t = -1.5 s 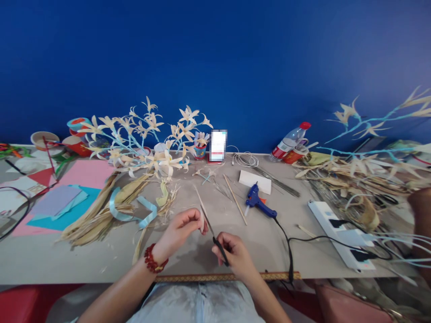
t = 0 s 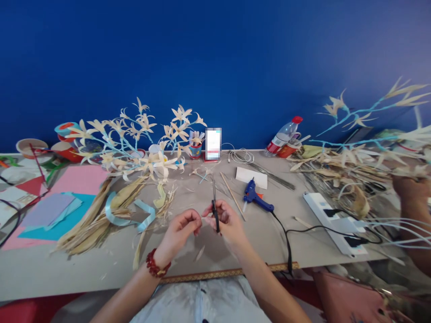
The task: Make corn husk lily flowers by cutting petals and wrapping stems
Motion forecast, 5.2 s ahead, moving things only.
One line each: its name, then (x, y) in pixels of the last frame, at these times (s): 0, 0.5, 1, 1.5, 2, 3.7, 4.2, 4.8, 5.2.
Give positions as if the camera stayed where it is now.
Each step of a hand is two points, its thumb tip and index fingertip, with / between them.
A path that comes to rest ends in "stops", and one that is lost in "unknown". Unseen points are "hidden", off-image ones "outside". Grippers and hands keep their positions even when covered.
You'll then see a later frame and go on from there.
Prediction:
black-handled scissors: (215, 206) (218, 213) (214, 220) (215, 218) (214, 218) (216, 211) (221, 215) (211, 231) (210, 232)
pale corn husk petal strip: (207, 220) (207, 219) (203, 232) (202, 226) (204, 227) (203, 220) (209, 223) (201, 213) (200, 213)
left hand: (200, 219)/(198, 227) (200, 252)/(201, 246) (202, 234)/(200, 237) (201, 227)/(201, 227) (202, 226)/(203, 229) unknown
right hand: (205, 217)/(213, 211) (210, 223)/(216, 219) (206, 234)/(213, 226) (205, 234)/(210, 227) (205, 233)/(213, 224) (205, 222)/(212, 218) (210, 227)/(217, 221) (215, 249)/(213, 250) (212, 246)/(214, 248)

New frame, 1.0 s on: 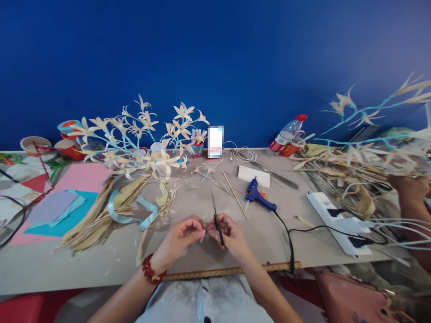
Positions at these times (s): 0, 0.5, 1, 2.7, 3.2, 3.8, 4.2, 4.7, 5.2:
black-handled scissors: (216, 219) (217, 217) (216, 217) (218, 209) (223, 214) (213, 229) (212, 231) stops
pale corn husk petal strip: (205, 231) (205, 225) (206, 225) (205, 219) (211, 222) (204, 212) stops
left hand: (204, 232)/(202, 236) (203, 225)/(203, 226) (204, 225)/(205, 228) unknown
right hand: (208, 232)/(214, 224) (207, 233)/(212, 225) (207, 231)/(215, 223) (207, 221)/(214, 216) (212, 226)/(219, 220) (217, 248)/(215, 248) (214, 245)/(216, 246) (212, 245)/(215, 246) (211, 246)/(217, 249)

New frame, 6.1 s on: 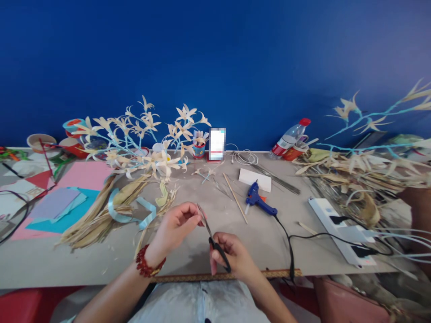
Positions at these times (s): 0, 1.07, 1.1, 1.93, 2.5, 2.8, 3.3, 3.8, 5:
black-handled scissors: (211, 238) (214, 240) (214, 240) (214, 239) (221, 216) (219, 214) stops
pale corn husk petal strip: (202, 218) (204, 227) (204, 227) (203, 228) (203, 223) (204, 222) (204, 223) (206, 224) hidden
left hand: (203, 214)/(203, 220) (206, 222)/(202, 228) (206, 222)/(202, 229) (207, 223)/(205, 228) (204, 218)/(203, 224) (203, 217)/(203, 223) (200, 218)/(201, 223) (200, 225)/(205, 226) (197, 231)/(194, 228)
right hand: (212, 254)/(215, 253) (208, 255)/(218, 255) (208, 256)/(218, 255) (210, 255)/(220, 254) (222, 228)/(227, 225) (222, 222)/(226, 216) (221, 223)/(223, 214) (214, 225)/(208, 232) (213, 222)/(213, 226)

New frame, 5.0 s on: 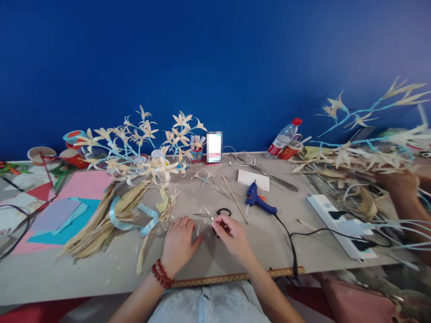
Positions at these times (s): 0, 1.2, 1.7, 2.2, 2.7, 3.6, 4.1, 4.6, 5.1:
pale corn husk petal strip: hidden (208, 231) (210, 227) (212, 225) (215, 225) (219, 222) (215, 224) stops
left hand: (199, 234)/(195, 232) (205, 233)/(208, 239) (203, 229)/(207, 231) (206, 228)/(210, 227) (209, 228)/(214, 227) (211, 226)/(217, 224) (210, 228)/(214, 232) stops
right hand: (214, 224)/(214, 228) (212, 232)/(210, 235) (216, 229)/(213, 232) (219, 228)/(216, 230) (221, 229)/(219, 229) (225, 227)/(222, 227) (222, 226)/(219, 228) stops

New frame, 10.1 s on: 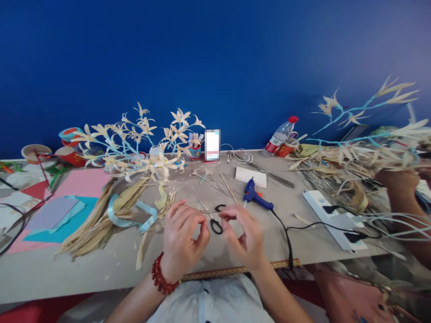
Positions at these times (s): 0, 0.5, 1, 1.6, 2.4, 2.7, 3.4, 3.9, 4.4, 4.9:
pale corn husk petal strip: hidden hidden hidden (201, 223) (199, 209) (193, 211) (195, 217) hidden hidden hidden
left hand: (203, 222)/(208, 225) (202, 221)/(207, 225) (197, 221)/(204, 219) (190, 214)/(198, 216) (189, 214)/(191, 219) (191, 213)/(193, 213) (192, 216)/(193, 219) (198, 215)/(198, 221) (200, 217)/(199, 224) (202, 224)/(204, 228)
right hand: (224, 222)/(220, 219) (225, 220)/(222, 217) (222, 215)/(219, 218) (204, 225)/(206, 228) (201, 211)/(204, 216) (196, 211)/(198, 215) (197, 217)/(201, 220) (197, 180)/(196, 181) (199, 176)/(195, 177) (207, 213)/(206, 220)

